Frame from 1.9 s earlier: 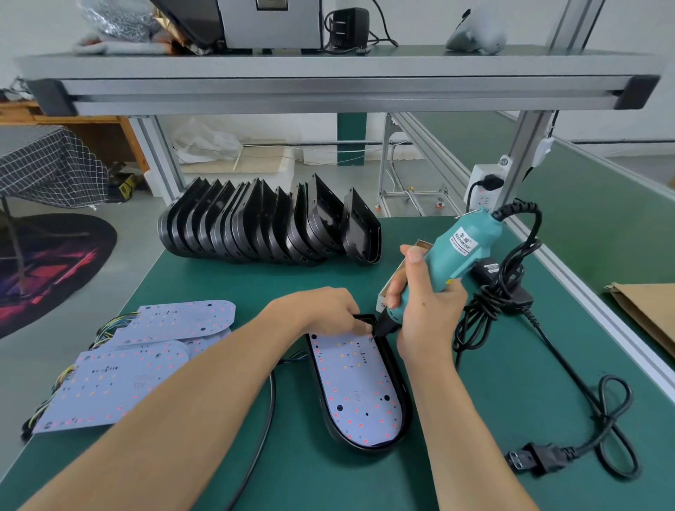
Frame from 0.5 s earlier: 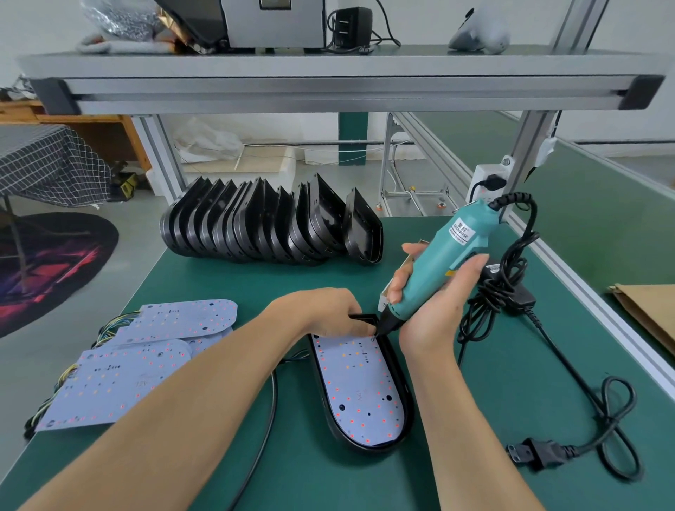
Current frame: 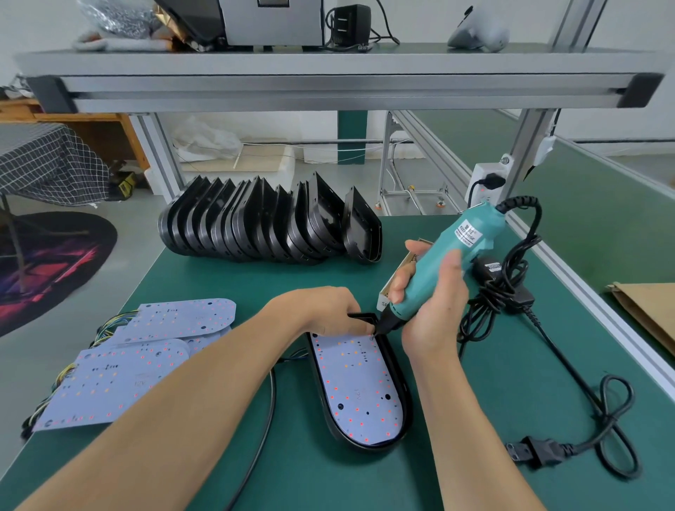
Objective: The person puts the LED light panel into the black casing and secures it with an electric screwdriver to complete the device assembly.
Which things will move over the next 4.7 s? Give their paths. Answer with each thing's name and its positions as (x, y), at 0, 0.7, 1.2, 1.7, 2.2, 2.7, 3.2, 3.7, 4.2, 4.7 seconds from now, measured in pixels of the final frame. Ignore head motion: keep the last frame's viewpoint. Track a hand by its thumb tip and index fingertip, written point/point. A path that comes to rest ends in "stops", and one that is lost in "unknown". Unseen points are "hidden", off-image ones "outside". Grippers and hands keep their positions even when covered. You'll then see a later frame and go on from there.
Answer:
right hand: (446, 243)/(406, 248) (399, 250)/(401, 255) (397, 250)/(398, 258) (398, 247)/(397, 257) (468, 250)/(401, 253) (406, 246)/(405, 260) (408, 246)/(406, 259) (411, 248)/(409, 257) (409, 250)/(408, 263) (412, 250)/(413, 258)

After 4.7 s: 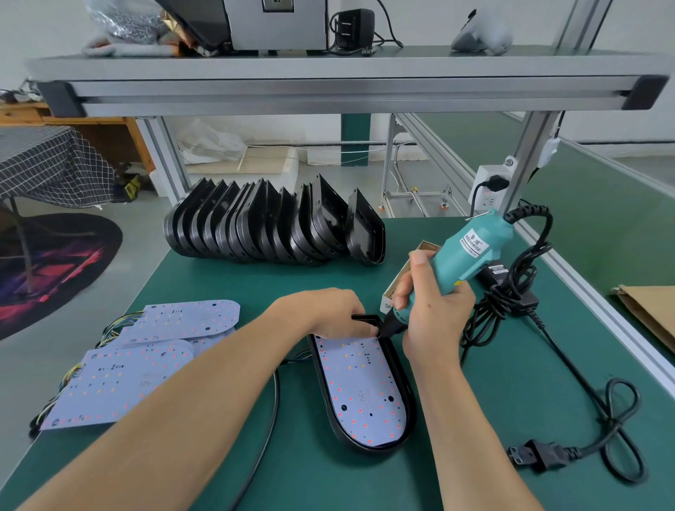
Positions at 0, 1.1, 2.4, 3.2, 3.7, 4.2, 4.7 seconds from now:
teal electric screwdriver: (456, 261) (454, 261) (466, 270) (502, 280) (500, 283) (499, 283) (491, 282)
left hand: (376, 326)/(340, 323) (376, 327)/(340, 326) (373, 327)/(341, 329) (372, 317)/(368, 317) (370, 327)/(368, 331) (358, 329)/(371, 328) (352, 330)/(370, 328)
right hand: (416, 252)/(416, 261) (412, 252)/(412, 261) (428, 258)/(426, 274) (465, 260)/(458, 270) (462, 263)/(456, 276) (462, 265)/(455, 274) (456, 264)/(448, 274)

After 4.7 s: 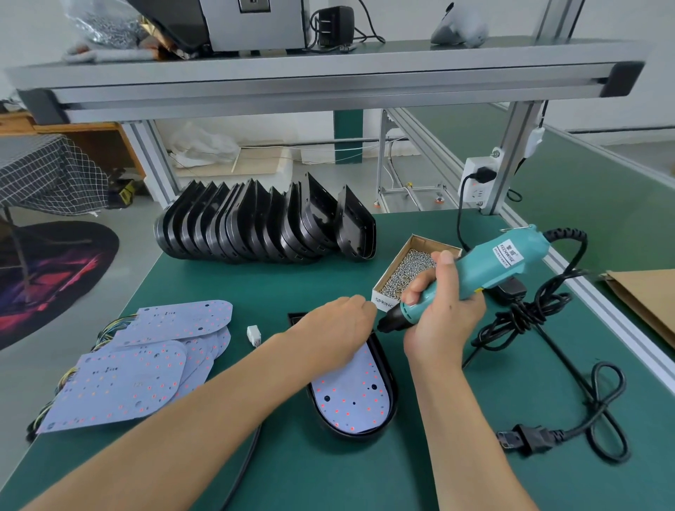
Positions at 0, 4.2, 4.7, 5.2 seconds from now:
teal electric screwdriver: (474, 272) hidden hidden (467, 322)
left hand: (342, 325)/(360, 322) (352, 400)/(325, 396) (342, 402)/(328, 393) (334, 407)/(330, 394)

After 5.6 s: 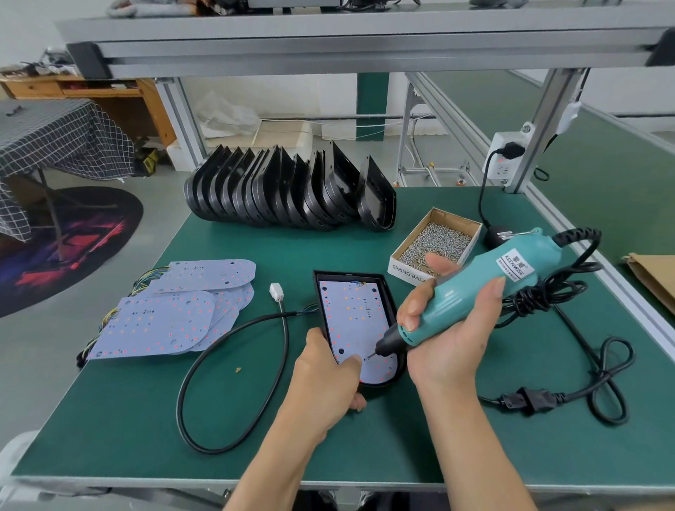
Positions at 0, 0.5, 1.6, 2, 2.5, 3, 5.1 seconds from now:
teal electric screwdriver: (472, 287) (466, 286) (460, 282) (453, 279) (518, 272) (580, 281) hidden
black casing with LED panel: (359, 329) (358, 329) (358, 329) (358, 329) (365, 329) (373, 333) (373, 333)
left hand: (350, 358)/(344, 348) (349, 357)/(342, 348) (349, 357)/(341, 351) (349, 359)/(342, 350) (349, 363)/(345, 350) (350, 287)/(344, 297) (378, 277)/(392, 300)
right hand: (501, 276)/(426, 262) (486, 274)/(418, 263) (409, 271)/(411, 285) (402, 272)/(406, 283) (467, 255)/(451, 257) (549, 251)/(530, 256) unknown

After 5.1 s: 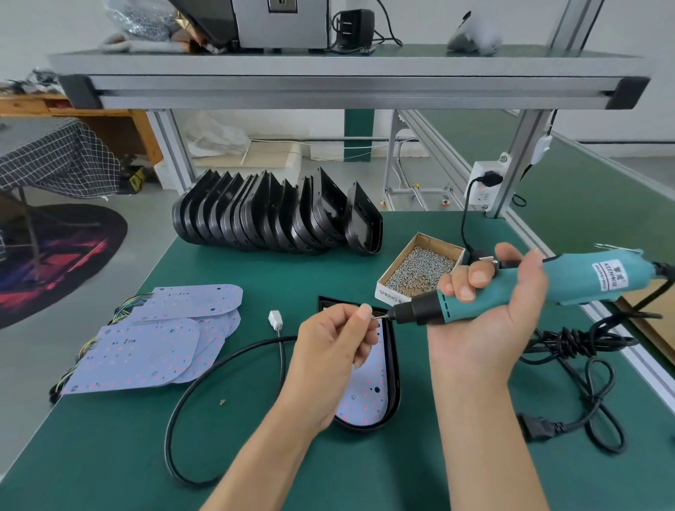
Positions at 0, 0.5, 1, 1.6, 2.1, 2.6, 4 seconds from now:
teal electric screwdriver: hidden hidden (481, 278) (427, 263) (429, 265) (430, 264) (420, 253)
small silver screw: (376, 317) (379, 318) (356, 312) (329, 321) stops
left hand: (364, 306)/(378, 331) (367, 309)/(376, 323) (323, 317)/(301, 319) (334, 342)/(315, 350) stops

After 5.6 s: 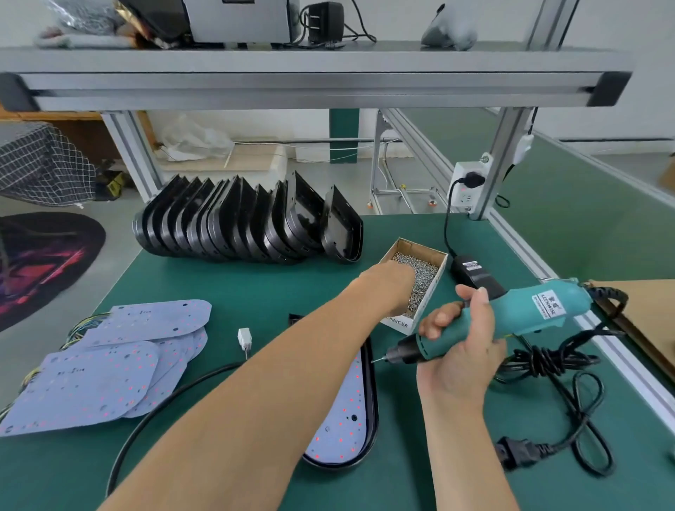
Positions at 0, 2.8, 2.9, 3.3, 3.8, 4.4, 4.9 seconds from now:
teal electric screwdriver: (500, 317) hidden (496, 297) (475, 297) (466, 297) (455, 293) (446, 286)
black casing with LED panel: (344, 400) (344, 400) (344, 400) (330, 393) stops
small silver screw: hidden hidden (355, 339) (356, 350) stops
left hand: (388, 291)/(398, 287) (280, 298)/(286, 321) (297, 322)/(273, 324) (344, 334)/(293, 325) (352, 343)/(304, 328) stops

